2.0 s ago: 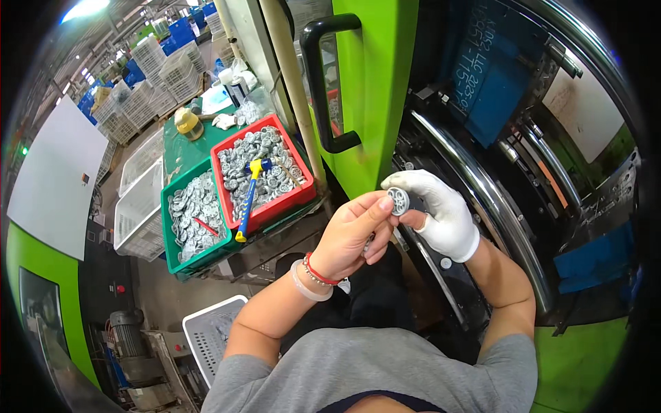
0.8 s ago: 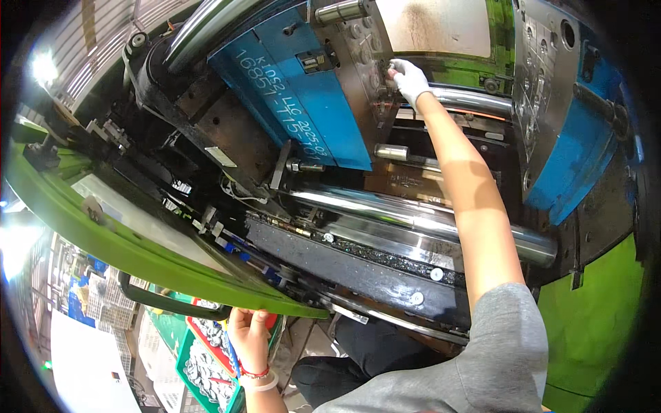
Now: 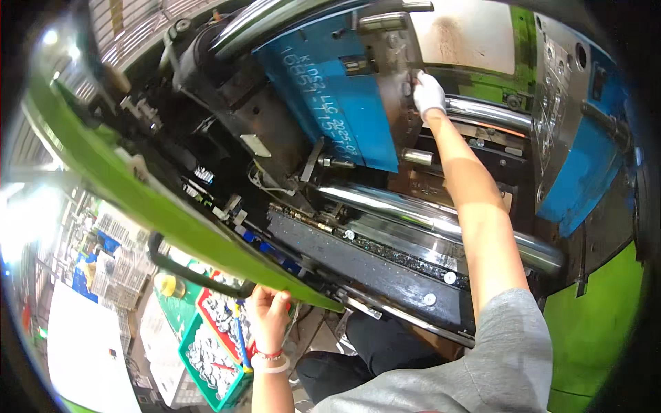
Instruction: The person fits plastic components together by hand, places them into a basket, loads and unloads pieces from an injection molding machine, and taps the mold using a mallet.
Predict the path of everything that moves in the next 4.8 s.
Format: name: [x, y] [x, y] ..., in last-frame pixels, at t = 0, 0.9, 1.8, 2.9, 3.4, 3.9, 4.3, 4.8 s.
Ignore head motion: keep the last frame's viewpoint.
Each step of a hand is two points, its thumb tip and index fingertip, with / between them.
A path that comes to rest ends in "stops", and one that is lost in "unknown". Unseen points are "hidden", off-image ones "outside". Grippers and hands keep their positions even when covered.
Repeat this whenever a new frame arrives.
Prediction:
grey round plastic disc: hidden hidden hidden [293, 339] [304, 346] [420, 120] [414, 110] [415, 110]
grey round plastic disc: hidden hidden hidden [292, 356] [292, 348] [317, 346] [327, 346] [329, 345]
left hand: [284, 288]/[279, 293] [230, 314]/[225, 314] [224, 342]/[219, 339] [286, 348]/[293, 339] [294, 341]/[305, 336] [312, 335]/[322, 332] [321, 336]/[328, 335] [323, 336]/[331, 335]
right hand: [416, 80]/[417, 74] [357, 242]/[334, 225] [371, 297]/[359, 286] [302, 340]/[299, 333] [305, 362]/[296, 331] [417, 129]/[422, 118] [413, 117]/[417, 104] [413, 117]/[416, 103]

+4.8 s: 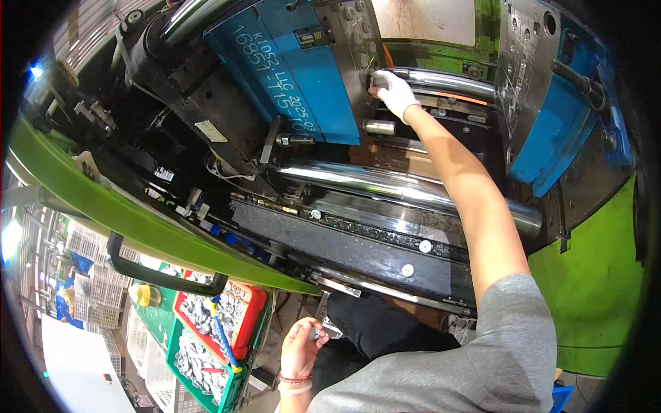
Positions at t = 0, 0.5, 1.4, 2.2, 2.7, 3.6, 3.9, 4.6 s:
grey round plastic disc: [314, 332] [314, 341] [295, 314] [402, 71] [379, 70] hidden hidden hidden
left hand: [306, 325]/[314, 322] [305, 333]/[312, 330] [292, 327]/[294, 314] [195, 281]/[170, 275] [178, 274]/[174, 268] [180, 278]/[177, 274] [244, 293]/[218, 286] [250, 344]/[257, 349]
right hand: [371, 90]/[373, 76] [374, 87]/[373, 84] [308, 324]/[299, 303] [396, 77]/[399, 62] [378, 75]/[380, 63] [378, 77]/[374, 72] [392, 68]/[387, 52] [267, 354]/[270, 346]

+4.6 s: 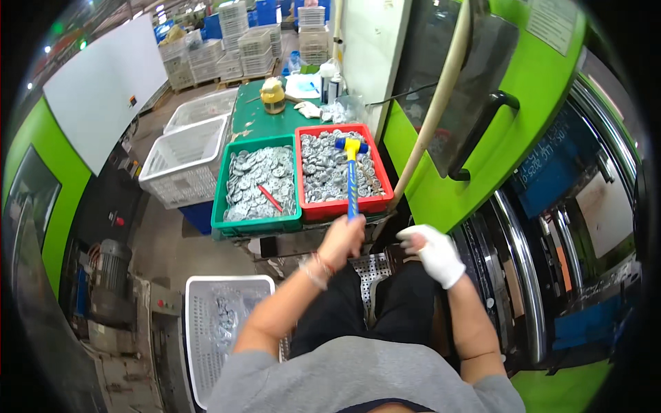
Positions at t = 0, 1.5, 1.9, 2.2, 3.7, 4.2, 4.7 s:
blue and yellow mallet: [352, 181] [604, 245] [590, 225] [584, 201] [570, 216] [564, 215] [565, 220]
left hand: [364, 220]/[362, 228] [458, 120]/[451, 134] [447, 117]/[444, 127] [457, 121]/[451, 128] [452, 121]/[444, 131] stops
right hand: [412, 240]/[406, 238] [586, 248]/[574, 237] [572, 226]/[558, 223] [566, 206]/[552, 205] [551, 219]/[540, 217] [552, 226]/[540, 218] [546, 225]/[533, 220]

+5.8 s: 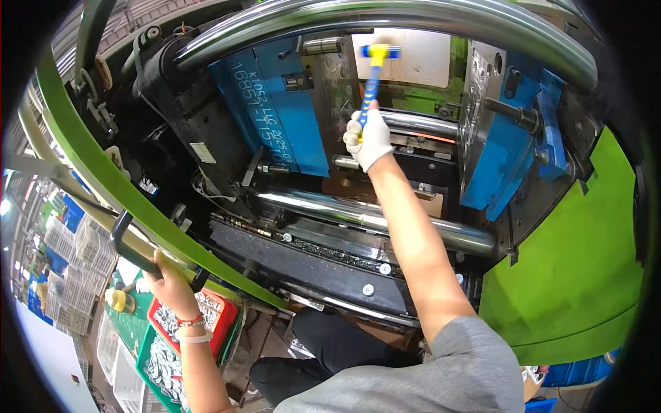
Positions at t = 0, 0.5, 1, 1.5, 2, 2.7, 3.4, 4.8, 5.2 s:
blue and yellow mallet: [371, 91] [386, 94] [411, 108] [421, 117] [406, 121] [362, 123] [393, 128] outside [210, 345]
green sliding machine door with black handle: [139, 206] [139, 206] [139, 206] [139, 206] [139, 206] [139, 206] [141, 216] [352, 204] [352, 204]
left hand: [157, 253]/[165, 261] [158, 252]/[165, 260] [159, 253]/[166, 257] [158, 252]/[167, 258] [159, 252]/[167, 258] [158, 255]/[165, 257] [160, 253]/[167, 258] outside unknown
right hand: [375, 101]/[360, 117] [384, 112]/[367, 127] [402, 126]/[381, 139] [403, 129]/[380, 141] [389, 138]/[368, 150] [369, 128]/[356, 145] [388, 146]/[368, 161] outside [220, 336]/[225, 351]

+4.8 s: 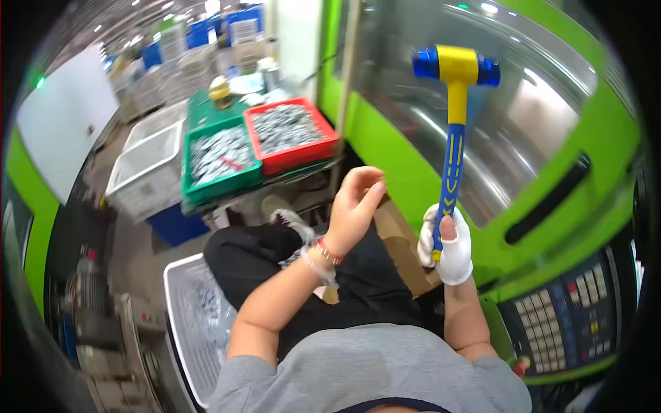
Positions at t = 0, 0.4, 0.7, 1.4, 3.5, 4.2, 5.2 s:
blue and yellow mallet: [453, 150] [297, 149] [275, 147] stops
left hand: [395, 197]/[399, 182] [184, 216]/[284, 259] [266, 168]/[323, 166] [315, 172]/[325, 171] [268, 250]/[272, 264] [281, 211]/[280, 213] [283, 226]/[285, 222]
right hand: [446, 216]/[426, 219] [308, 153]/[302, 164] [327, 169]/[313, 185] [402, 278]/[407, 276] [415, 355]/[413, 354] [385, 286]/[389, 288] [373, 249]/[379, 251]

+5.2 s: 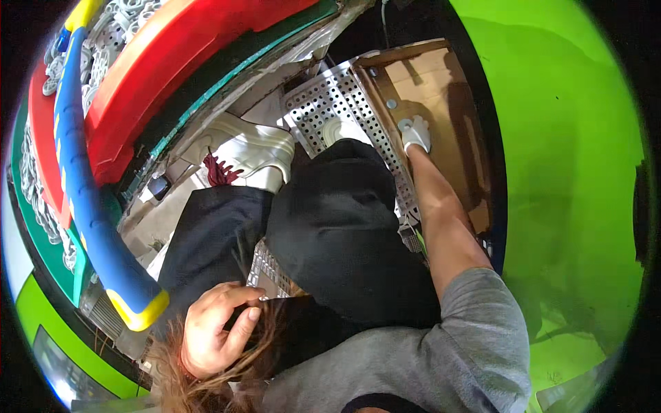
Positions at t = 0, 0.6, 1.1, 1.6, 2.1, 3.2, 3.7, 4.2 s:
small stack of grey plastic discs: hidden hidden [456, 309] [453, 383] outside [206, 375] [206, 370] [213, 398]
left hand: [258, 310]/[257, 296] [217, 395]/[222, 379] unknown
right hand: [408, 122]/[416, 124] [400, 172]/[387, 172] [458, 317]/[467, 299] [445, 392]/[453, 369] outside [226, 400]/[216, 349] [220, 375]/[220, 338] [244, 387]/[214, 411]

